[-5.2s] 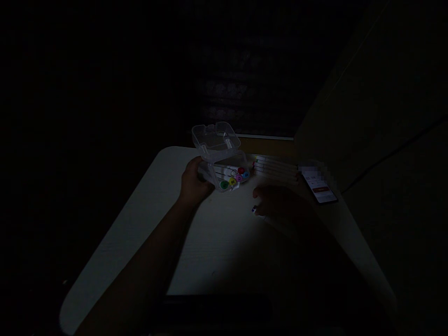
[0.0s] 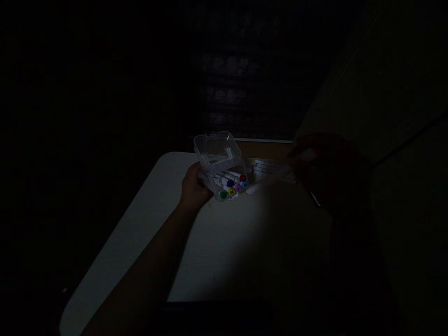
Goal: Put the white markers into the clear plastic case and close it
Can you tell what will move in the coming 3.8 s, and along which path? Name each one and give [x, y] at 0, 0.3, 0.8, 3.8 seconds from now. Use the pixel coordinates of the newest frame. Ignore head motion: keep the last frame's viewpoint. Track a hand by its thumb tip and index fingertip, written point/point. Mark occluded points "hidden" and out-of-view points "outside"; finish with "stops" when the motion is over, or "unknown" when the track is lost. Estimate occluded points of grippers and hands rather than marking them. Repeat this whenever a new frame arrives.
white marker with orange end: [281, 173] [277, 165] [254, 172] [216, 182]
white marker with purple end: [267, 174] hidden hidden [276, 185]
right hand: [291, 160]/[291, 146] [298, 158]/[294, 147] [274, 173]/[266, 162] [270, 179]/[271, 171]

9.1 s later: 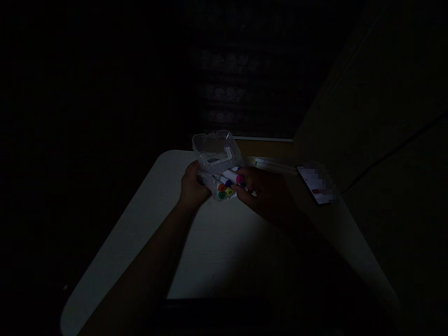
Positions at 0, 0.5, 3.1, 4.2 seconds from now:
white marker with green end: [275, 167] [273, 166] [258, 168] [217, 177]
right hand: [234, 186]/[234, 178] [277, 166]/[277, 161] [275, 166]/[272, 155] [263, 165]/[257, 163]

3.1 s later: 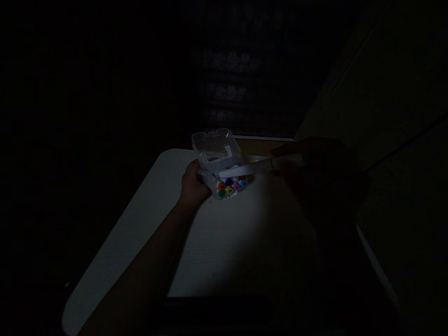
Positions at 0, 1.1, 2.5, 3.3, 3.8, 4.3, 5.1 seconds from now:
white marker with green end: [262, 166] [218, 175] [218, 175] [219, 176] [219, 177] [220, 175] [223, 172]
white marker with yellow end: hidden [272, 164] [267, 186] [293, 166] [286, 165] [252, 174] [215, 177]
right hand: [279, 163]/[277, 152] [266, 163]/[259, 161] [255, 185]/[256, 180] [296, 157]/[310, 119] [291, 162]/[312, 128] [261, 178]/[260, 162] [240, 193]/[232, 192]

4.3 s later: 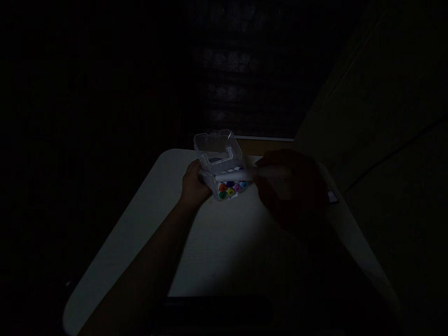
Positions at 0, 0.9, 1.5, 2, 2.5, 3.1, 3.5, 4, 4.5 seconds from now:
clear plastic marker case: [222, 175] [221, 174] [230, 177] [240, 179] stops
white marker with dark blue end: [228, 184] [227, 180] [233, 176] [239, 172] hidden hidden hidden hidden hidden
white marker with orange end: [218, 185] [218, 184] [224, 176] [229, 169] hidden hidden hidden hidden hidden
white marker with purple end: [236, 168] [236, 167] [247, 166] [256, 166] hidden hidden hidden hidden hidden
white marker with pink end: [229, 172] [229, 171] [239, 168] [248, 165] hidden hidden hidden hidden hidden
white marker with green end: [220, 175] [222, 172] [231, 168] [239, 163] hidden hidden hidden hidden hidden
white marker with yellow end: [251, 175] [215, 177] [223, 169] [230, 163] hidden hidden hidden hidden hidden
right hand: [259, 179]/[258, 163] [239, 193]/[231, 192] [249, 173]/[246, 155] [265, 160]/[264, 140] [259, 173]/[252, 146] [237, 184]/[239, 158] [243, 180]/[239, 158] [243, 180]/[237, 159] [246, 189]/[241, 159]

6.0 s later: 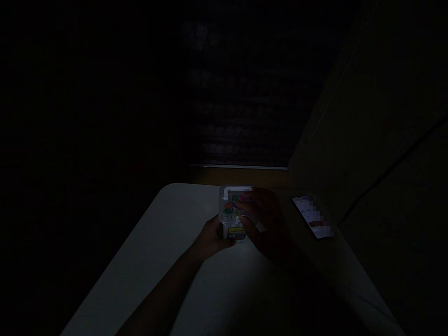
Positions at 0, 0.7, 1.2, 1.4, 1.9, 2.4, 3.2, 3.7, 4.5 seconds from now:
clear plastic marker case: [236, 215] [239, 208] [241, 204] [241, 204] [241, 204] [241, 204] [239, 206] [239, 206] [239, 210]
left hand: [236, 242]/[235, 217] [234, 232]/[230, 215] [212, 216]/[212, 199] [212, 215]/[209, 202] [213, 216]/[209, 204] [226, 226]/[224, 202] [237, 231]/[232, 208] [237, 231]/[233, 209] [234, 237]/[234, 216]
right hand: [244, 219]/[236, 205] [245, 212]/[238, 196] [265, 202]/[266, 184] [261, 208]/[262, 198] [260, 208]/[261, 200] [260, 209]/[261, 200] [251, 214]/[243, 205] [245, 216]/[244, 219] [247, 219]/[246, 191]

